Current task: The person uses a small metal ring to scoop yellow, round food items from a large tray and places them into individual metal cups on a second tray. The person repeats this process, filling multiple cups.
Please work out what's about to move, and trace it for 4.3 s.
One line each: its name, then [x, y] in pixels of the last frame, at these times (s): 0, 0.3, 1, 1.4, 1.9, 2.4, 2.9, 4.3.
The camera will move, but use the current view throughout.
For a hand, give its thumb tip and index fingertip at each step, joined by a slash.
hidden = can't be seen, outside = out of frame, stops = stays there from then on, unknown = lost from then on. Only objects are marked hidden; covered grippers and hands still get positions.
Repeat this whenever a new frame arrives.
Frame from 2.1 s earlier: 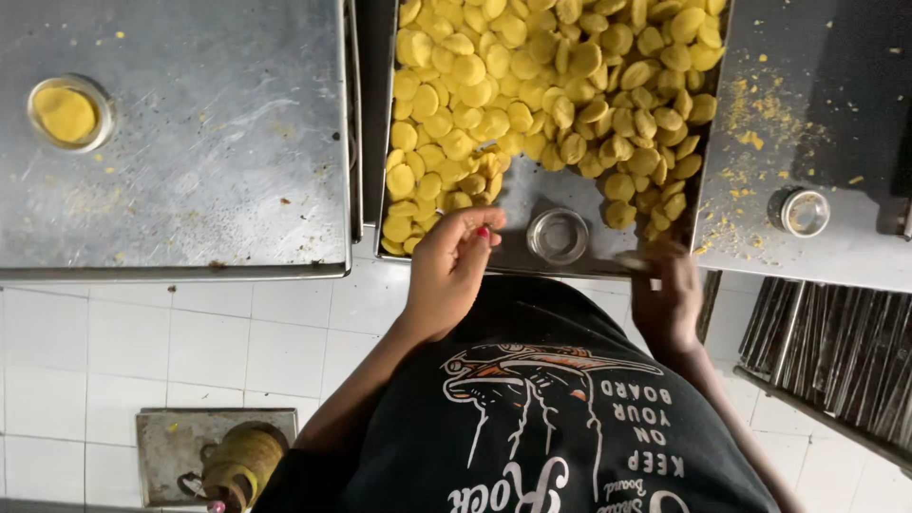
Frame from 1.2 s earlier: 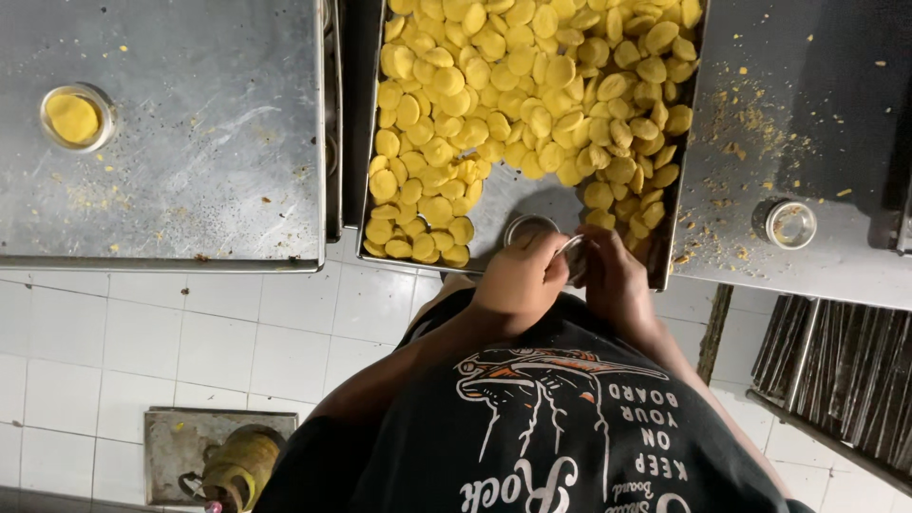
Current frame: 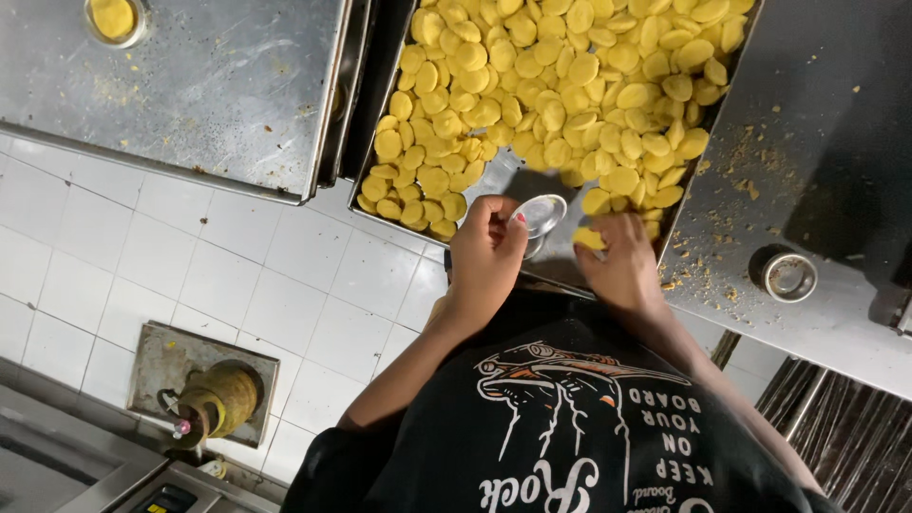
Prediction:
small round metal cup: [539, 217] [552, 225] [504, 229] outside hidden hidden hidden hidden
small round metal cup: hidden hidden hidden [506, 224] [602, 248] [570, 249] [564, 253] hidden
yellow dough disc: [589, 238] [548, 229] [500, 232] outside hidden hidden hidden hidden
yellow dough disc: hidden hidden hidden hidden hidden [507, 231] [564, 259] hidden
left hand: [518, 217]/[515, 213] [529, 223]/[537, 208] [500, 234]/[502, 203] [226, 71]/[207, 60] [424, 221]/[423, 195] [499, 242]/[512, 225] [558, 271]/[564, 255] [384, 157]/[377, 124]
right hand: [574, 247]/[590, 225] [539, 239]/[553, 217] [503, 215]/[504, 221] [486, 249]/[508, 183] [558, 236]/[616, 240] [585, 245]/[586, 229] [570, 269]/[562, 248] [486, 254]/[515, 191]

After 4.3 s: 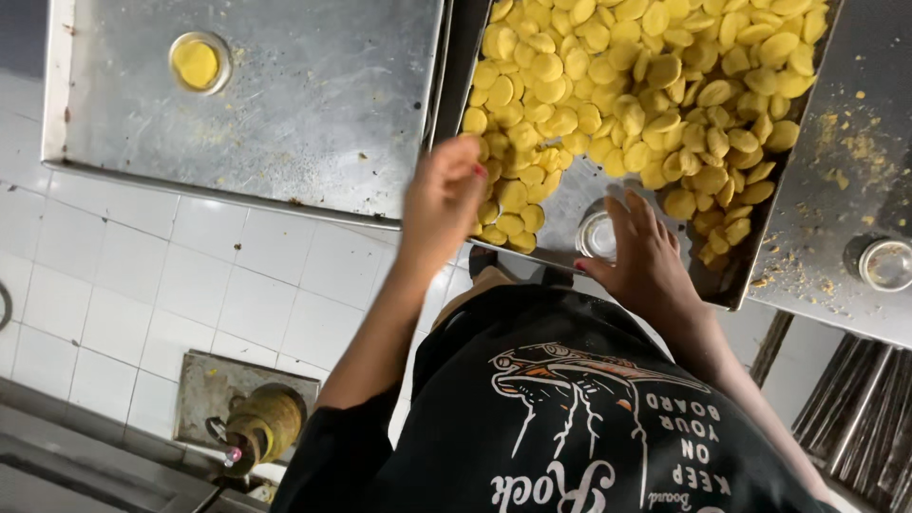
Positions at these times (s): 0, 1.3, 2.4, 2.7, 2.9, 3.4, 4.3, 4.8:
small round metal cup: [601, 235] [656, 258] [271, 57] [222, 10] outside stops
small round metal cup: hidden [608, 231] [608, 231] [608, 231] [604, 233] [683, 261] [664, 272] [652, 292]
yellow dough disc: hidden [649, 262] [269, 57] [222, 10] outside stops
yellow dough disc: hidden hidden hidden hidden hidden hidden [658, 274] [645, 292]
left hand: [488, 177]/[477, 145] [662, 260]/[660, 237] [385, 146]/[364, 119] [545, 230]/[551, 211] [533, 237]/[546, 199] [543, 238]/[543, 216] [656, 268]/[641, 225] [669, 312]/[638, 291]
right hand: [580, 265]/[608, 199] [700, 248]/[670, 232] [586, 268]/[600, 199] [589, 262]/[614, 202] [591, 263]/[606, 212] [699, 268]/[723, 238] [661, 275]/[656, 259] [651, 283]/[652, 285]

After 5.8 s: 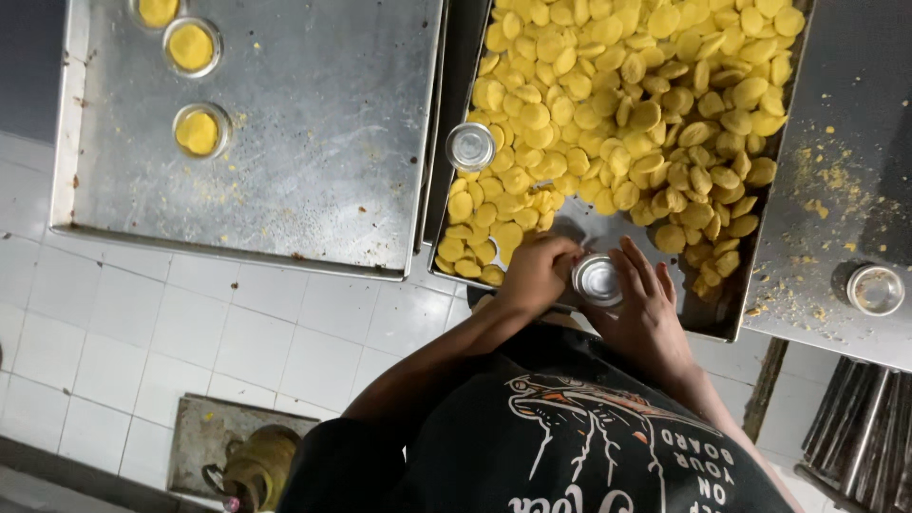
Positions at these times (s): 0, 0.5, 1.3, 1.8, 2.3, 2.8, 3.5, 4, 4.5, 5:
small round metal cup: [600, 279] [617, 282] [715, 308] [675, 319] [682, 304] [657, 317] [600, 318] [323, 89] outside outside
small round metal cup: hidden [598, 273] [598, 273] [598, 273] [598, 273] [598, 273] [598, 273] [598, 273] [640, 291] [689, 311]
yellow dough disc: hidden hidden hidden hidden [552, 253] [645, 308] [591, 315] [312, 87] outside outside
left hand: [573, 255]/[581, 251] [490, 174]/[486, 122] [405, 217]/[391, 189] [525, 283]/[506, 265] [589, 275]/[576, 254] [653, 316]/[656, 294] [600, 318]/[586, 300] [371, 194]/[331, 174] [512, 248]/[523, 233] [512, 254]/[529, 235]
right hand: [571, 306]/[611, 253] [595, 310]/[636, 256] [702, 316]/[746, 299] [677, 330]/[664, 316] [701, 302]/[695, 303] [667, 316]/[657, 306] [605, 334]/[614, 307] [626, 279]/[636, 262] [700, 334]/[697, 333] [704, 322]/[726, 326]

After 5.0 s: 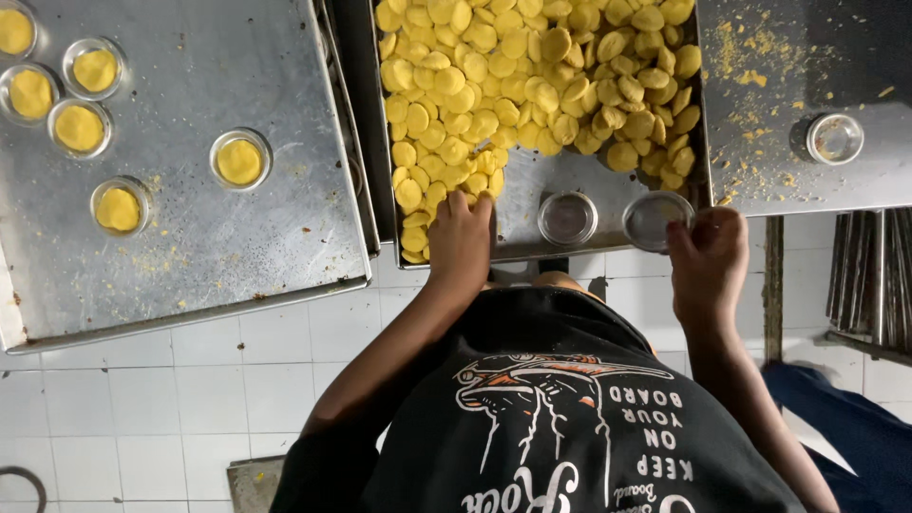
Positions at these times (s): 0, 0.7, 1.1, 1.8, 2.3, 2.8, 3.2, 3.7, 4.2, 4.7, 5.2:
small round metal cup: [657, 222] [670, 218] [681, 211] [662, 235] [635, 245] [299, 157] [94, 94] stops
small round metal cup: [567, 218] [567, 218] [567, 218] [567, 218] [567, 218] [567, 218] [584, 213] [634, 226] [642, 222] [661, 203] [649, 226]
yellow dough disc: hidden hidden [470, 223] [654, 235] [629, 244] [298, 157] [95, 94] stops
yellow dough disc: hidden hidden hidden hidden hidden hidden hidden hidden hidden [586, 190] [658, 226]
left hand: [472, 226]/[482, 202] [481, 236]/[488, 220] [493, 229]/[480, 221] [683, 243]/[647, 216] [650, 257]/[628, 236] [349, 181]/[327, 160] [490, 180]/[490, 141] [476, 163]/[473, 162] [518, 199]/[496, 169] [586, 203]/[573, 177] [643, 233]/[606, 209]
right hand: [675, 227]/[696, 224] [666, 215]/[667, 210] [695, 224]/[700, 179] [689, 242]/[666, 200] [650, 237]/[628, 217] [550, 254]/[563, 176] [564, 233]/[593, 171] [647, 227]/[637, 224] [649, 230]/[640, 214] [670, 205]/[653, 212] [640, 231]/[637, 232]

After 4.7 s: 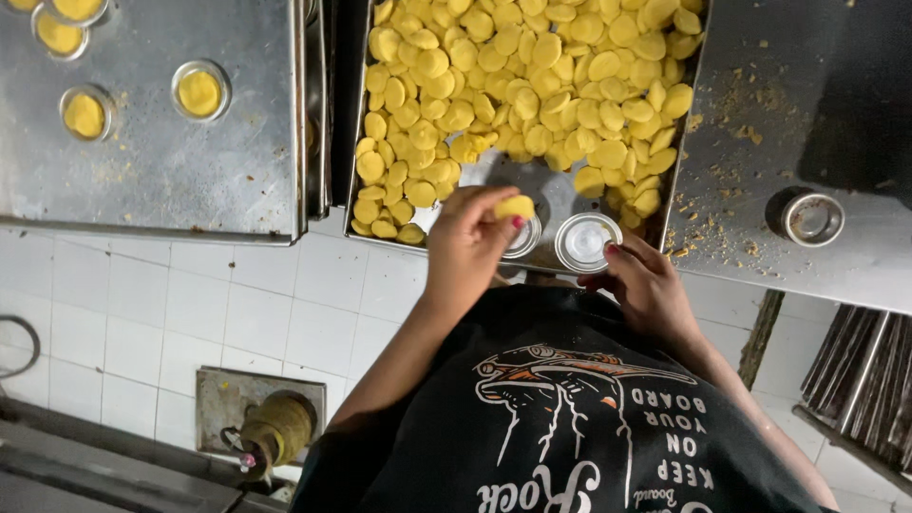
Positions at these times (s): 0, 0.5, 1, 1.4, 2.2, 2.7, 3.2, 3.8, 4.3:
small round metal cup: [587, 242] [565, 261] [524, 257] [97, 30] outside hidden hidden hidden hidden
small round metal cup: [520, 235] [520, 235] [520, 235] [520, 235] [592, 252] [546, 239] [558, 253] [259, 98] hidden
small round metal cup: hidden hidden hidden hidden [507, 222] [507, 222] [507, 222] [507, 222] [567, 229]
yellow dough disc: [513, 209] [568, 265] [523, 260] [102, 29] outside hidden hidden hidden hidden
yellow dough disc: hidden hidden hidden hidden [425, 164] [536, 241] [555, 256] [254, 101] hidden
left hand: [519, 222]/[511, 193] [570, 266]/[540, 233] [525, 255]/[522, 248] [258, 119]/[261, 105] [438, 170]/[422, 171] [543, 253]/[527, 229] [544, 250]/[542, 250] [247, 164]/[266, 140] [438, 195]/[440, 180]
right hand: [603, 246]/[588, 248] [566, 263]/[566, 264] [536, 265]/[542, 249] [468, 261]/[500, 191] [599, 255]/[597, 253] [559, 233]/[550, 232] [549, 266]/[550, 244] [503, 268]/[516, 195] [537, 239]/[587, 205]

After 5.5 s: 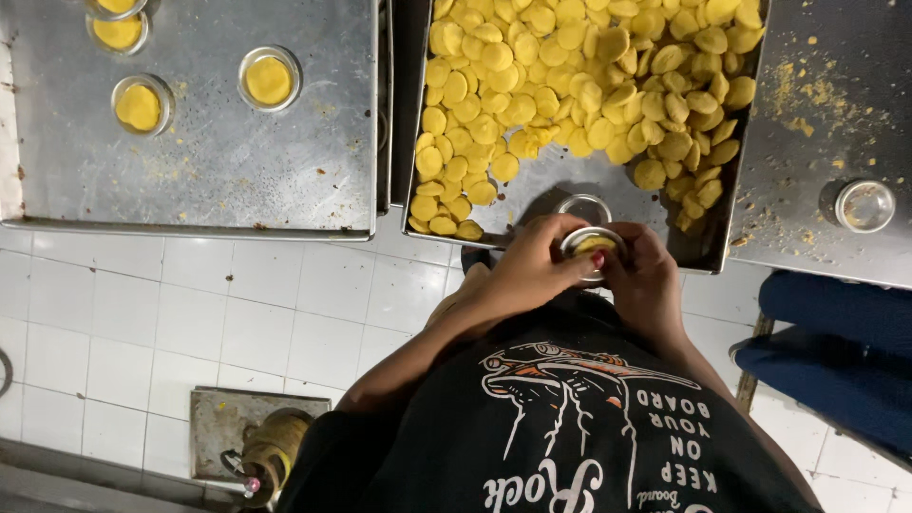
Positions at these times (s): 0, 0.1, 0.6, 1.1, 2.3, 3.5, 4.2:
small round metal cup: [591, 254] [596, 261] [605, 294] hidden hidden outside hidden
small round metal cup: [583, 212] [583, 212] [583, 212] [583, 212] [649, 250] [614, 235] [583, 243]
yellow dough disc: [593, 248] [600, 259] [608, 293] hidden hidden outside hidden
yellow dough disc: hidden hidden hidden hidden [521, 223] [613, 239] [582, 243]
left hand: [591, 264]/[584, 232] [594, 250]/[587, 241] [599, 291]/[587, 279] [493, 206]/[497, 177] [520, 230]/[521, 211] [606, 234]/[595, 216] [568, 242]/[556, 233]
right hand: [599, 248]/[605, 228] [601, 259]/[600, 235] [616, 266]/[601, 249] [572, 258]/[570, 204] [655, 270]/[648, 241] [612, 230]/[608, 225] [600, 242]/[591, 228]

